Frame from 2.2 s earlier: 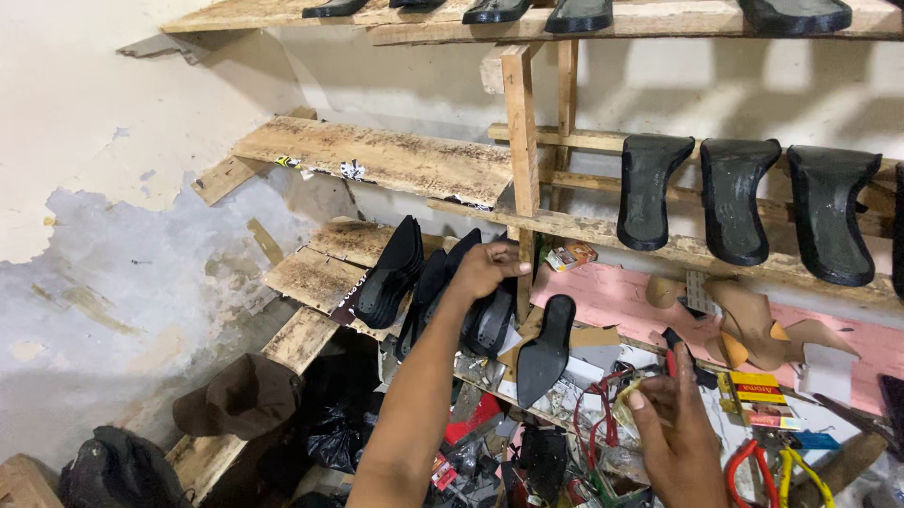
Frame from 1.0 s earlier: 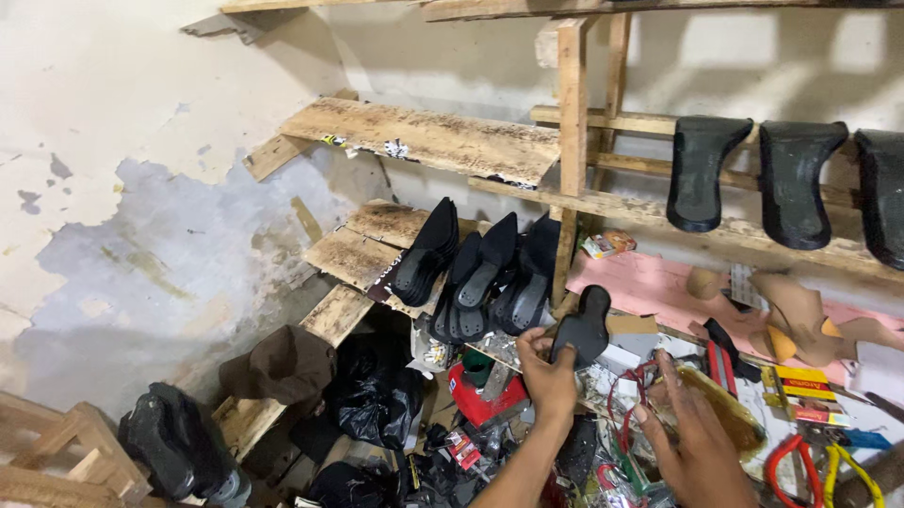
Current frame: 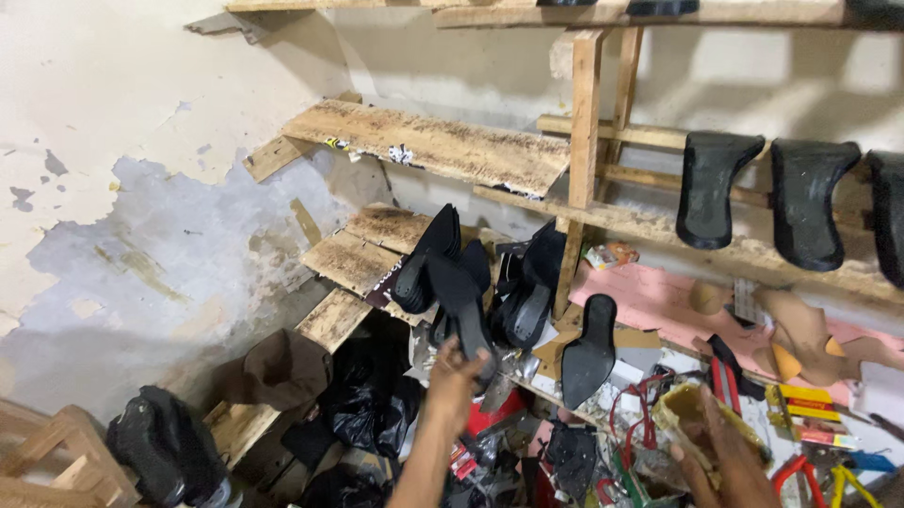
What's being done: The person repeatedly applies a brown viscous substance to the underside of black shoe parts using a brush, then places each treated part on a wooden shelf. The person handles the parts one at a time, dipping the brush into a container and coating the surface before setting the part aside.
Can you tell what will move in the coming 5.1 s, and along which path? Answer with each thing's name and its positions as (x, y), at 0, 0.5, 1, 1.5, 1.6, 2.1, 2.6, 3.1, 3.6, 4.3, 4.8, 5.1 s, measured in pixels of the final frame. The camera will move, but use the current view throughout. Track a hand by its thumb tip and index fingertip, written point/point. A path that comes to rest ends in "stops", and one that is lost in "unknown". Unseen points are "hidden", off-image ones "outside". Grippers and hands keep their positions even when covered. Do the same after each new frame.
black insole with tan tip: (463, 316) (654, 445) (610, 440) (631, 472) (645, 458) (702, 482) (697, 481) (701, 488) (673, 500) (687, 504) (681, 498) (642, 462)
left hand: (483, 356)/(463, 339) outside/(614, 467) (620, 464)/(585, 418) (615, 470)/(595, 422) (624, 475)/(604, 421) (654, 500)/(646, 439) (646, 500)/(636, 438) (650, 507)/(644, 444) (626, 492)/(636, 447) outside/(638, 435) outside/(641, 441) (617, 447)/(593, 414)
right hand: (679, 452)/(708, 392) (724, 442)/(848, 393) (700, 451)/(769, 389) (714, 476)/(729, 445) (720, 468)/(718, 441) (724, 498)/(689, 441) (687, 491)/(684, 437) (727, 484)/(680, 445) (721, 492)/(688, 430) (732, 474)/(670, 428) (714, 468)/(669, 439) (661, 492)/(685, 420)

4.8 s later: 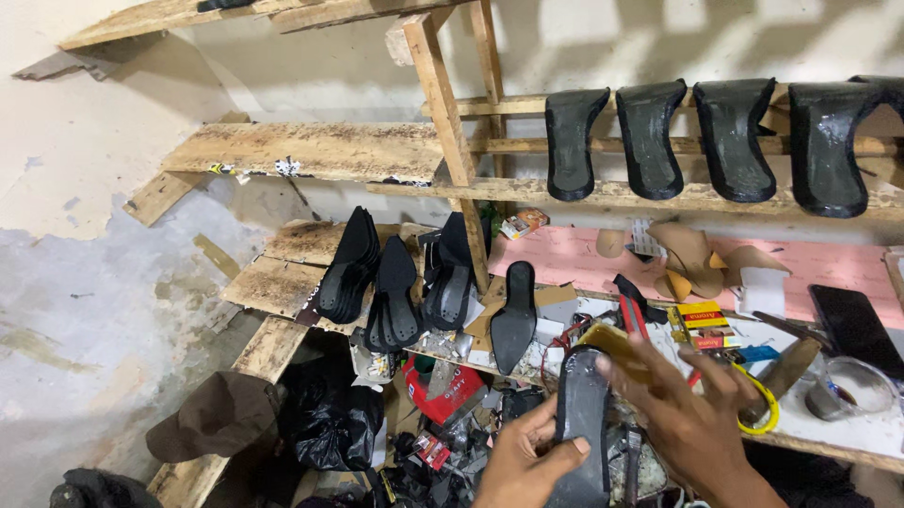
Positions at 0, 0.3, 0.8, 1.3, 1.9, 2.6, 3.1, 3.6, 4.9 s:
black insole with tan tip: (581, 430) (555, 408) (536, 399) (585, 414) (569, 405) (557, 369) (551, 380) (541, 365) (566, 390)
left hand: (582, 449)/(575, 388) (556, 399)/(535, 375) (545, 418)/(529, 384) (570, 455)/(570, 400) (560, 440)/(562, 391) (557, 420)/(543, 368) (561, 414)/(552, 372) (561, 398)/(543, 353) (569, 363)/(568, 330)
right hand: (637, 395)/(593, 380) (600, 429)/(605, 359) (634, 404)/(626, 355) (646, 402)/(600, 355) (630, 402)/(602, 389) (649, 387)/(621, 371) (643, 414)/(591, 384) (631, 430)/(594, 402) (631, 379)/(608, 348)

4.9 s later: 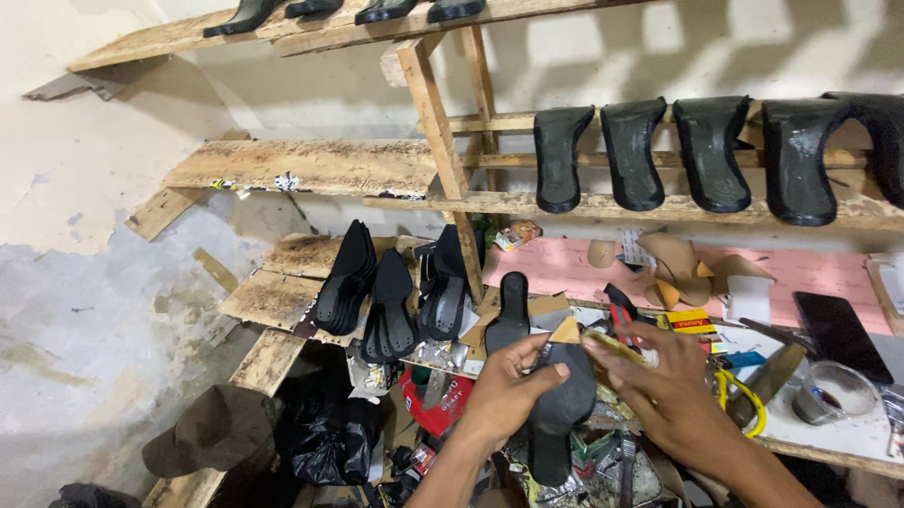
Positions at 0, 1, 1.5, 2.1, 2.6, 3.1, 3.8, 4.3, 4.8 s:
black insole with tan tip: (559, 398) (568, 412) (490, 343) (547, 361) (581, 372) (572, 366) (581, 390) (501, 374) (346, 337)
left hand: (562, 371)/(561, 339) (550, 352)/(555, 333) (434, 354)/(428, 348) (540, 440)/(534, 380) (567, 446)/(562, 374) (538, 426)/(546, 378) (423, 374)/(507, 375) (427, 353)/(473, 339) (291, 324)/(329, 308)
right hand: (623, 386)/(600, 355) (641, 414)/(595, 415) (637, 400)/(615, 348) (627, 412)/(587, 379) (644, 411)/(571, 376) (651, 421)/(573, 394) (686, 332)/(654, 333) (600, 375)/(581, 358) (526, 348)/(544, 309)

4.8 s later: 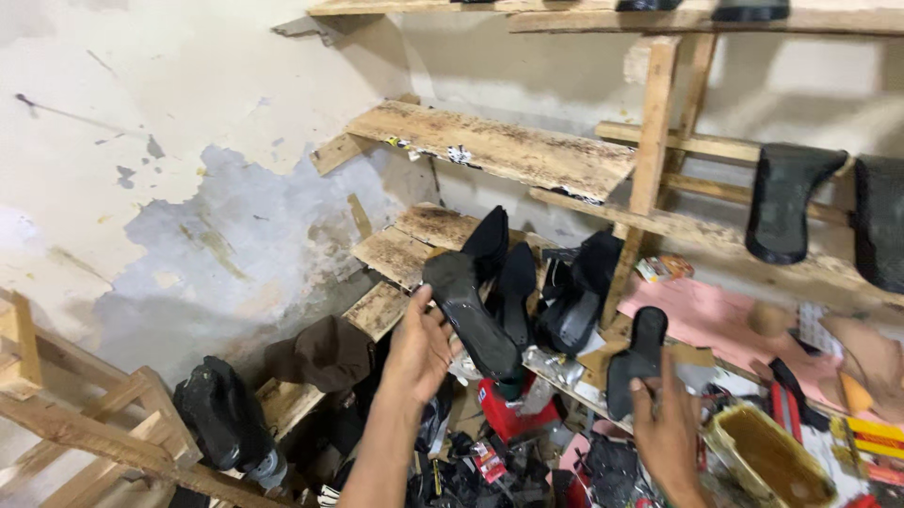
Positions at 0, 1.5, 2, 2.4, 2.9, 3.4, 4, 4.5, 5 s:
black pointed shoe insole: (637, 363) (637, 363) (637, 363) (637, 363) (637, 363) (636, 359) (631, 431) (637, 383) (641, 378)
black insole with tan tip: (470, 316) (410, 8) (427, 17) outside stops
left hand: (425, 287)/(458, 283) outside outside/(417, 8) outside (590, 373)/(569, 356) (625, 390)/(617, 369) (650, 481)/(630, 435) (624, 433)/(612, 398) (549, 344)/(538, 323)

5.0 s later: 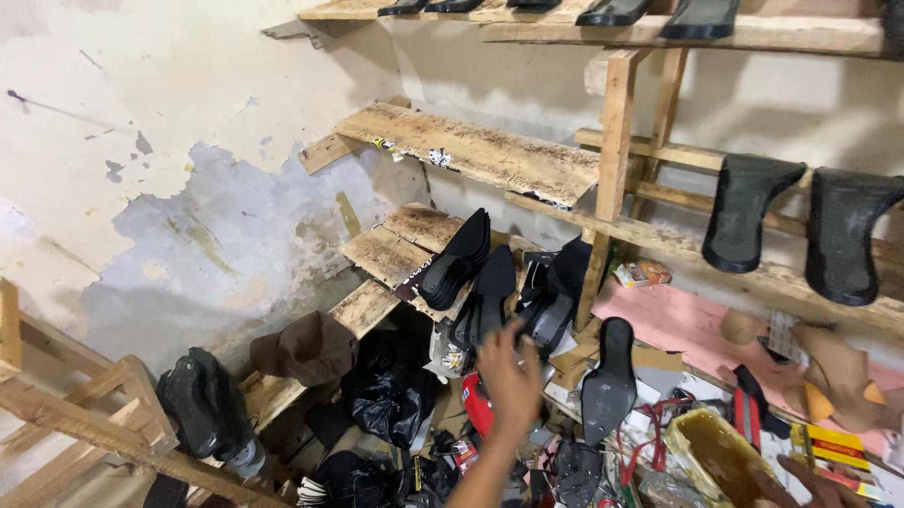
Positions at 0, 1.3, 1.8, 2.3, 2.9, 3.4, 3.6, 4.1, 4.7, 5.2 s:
black insole with tan tip: (490, 292) (553, 451) (628, 478) (658, 487) (653, 485) (648, 500) (653, 504) (659, 498) (630, 497) (640, 503)
left hand: (528, 346)/(518, 325) (549, 447)/(547, 419) (631, 485)/(625, 442) outside/(638, 463) outside/(632, 469) outside/(656, 476) outside/(659, 484) outside/(636, 460) outside/(630, 474) outside/(636, 478)
right hand: (753, 477)/(746, 449) (753, 469)/(731, 436) outside/(760, 489) outside/(700, 448) outside/(715, 446) outside/(725, 473) outside/(699, 498) (739, 493)/(692, 460) (743, 503)/(696, 454) (715, 497)/(670, 466)

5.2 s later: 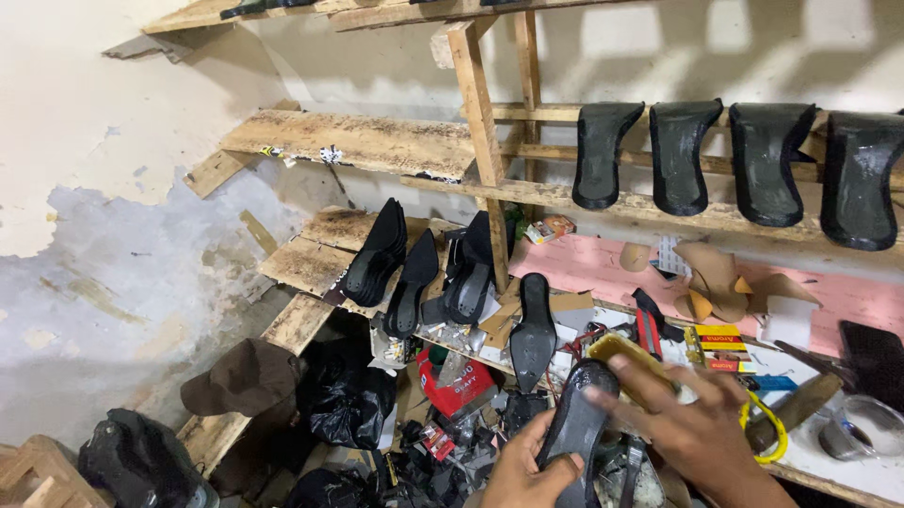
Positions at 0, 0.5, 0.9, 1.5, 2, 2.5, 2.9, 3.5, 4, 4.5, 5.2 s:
black insole with tan tip: (576, 432) (571, 433) (556, 420) (586, 412) (581, 402) (567, 379) (538, 353) (509, 331) (550, 371) (592, 423) (577, 405)
left hand: (574, 460)/(574, 411) (569, 450)/(564, 410) (557, 444)/(538, 400) (576, 442)/(574, 396) (569, 434)/(567, 382) (577, 412)/(565, 364) (561, 378)/(541, 348) (552, 368)/(523, 330) (553, 352)/(546, 326) (593, 387)/(596, 349) (566, 360)/(564, 327)
right hand: (633, 407)/(591, 392) (625, 417)/(568, 403) (628, 404)/(634, 369) (682, 384)/(634, 345) (641, 404)/(619, 368) (650, 429)/(602, 407) (635, 452)/(610, 436) (622, 433)/(599, 414) (647, 393)/(647, 377) (652, 374)/(630, 361) (658, 426)/(615, 423)

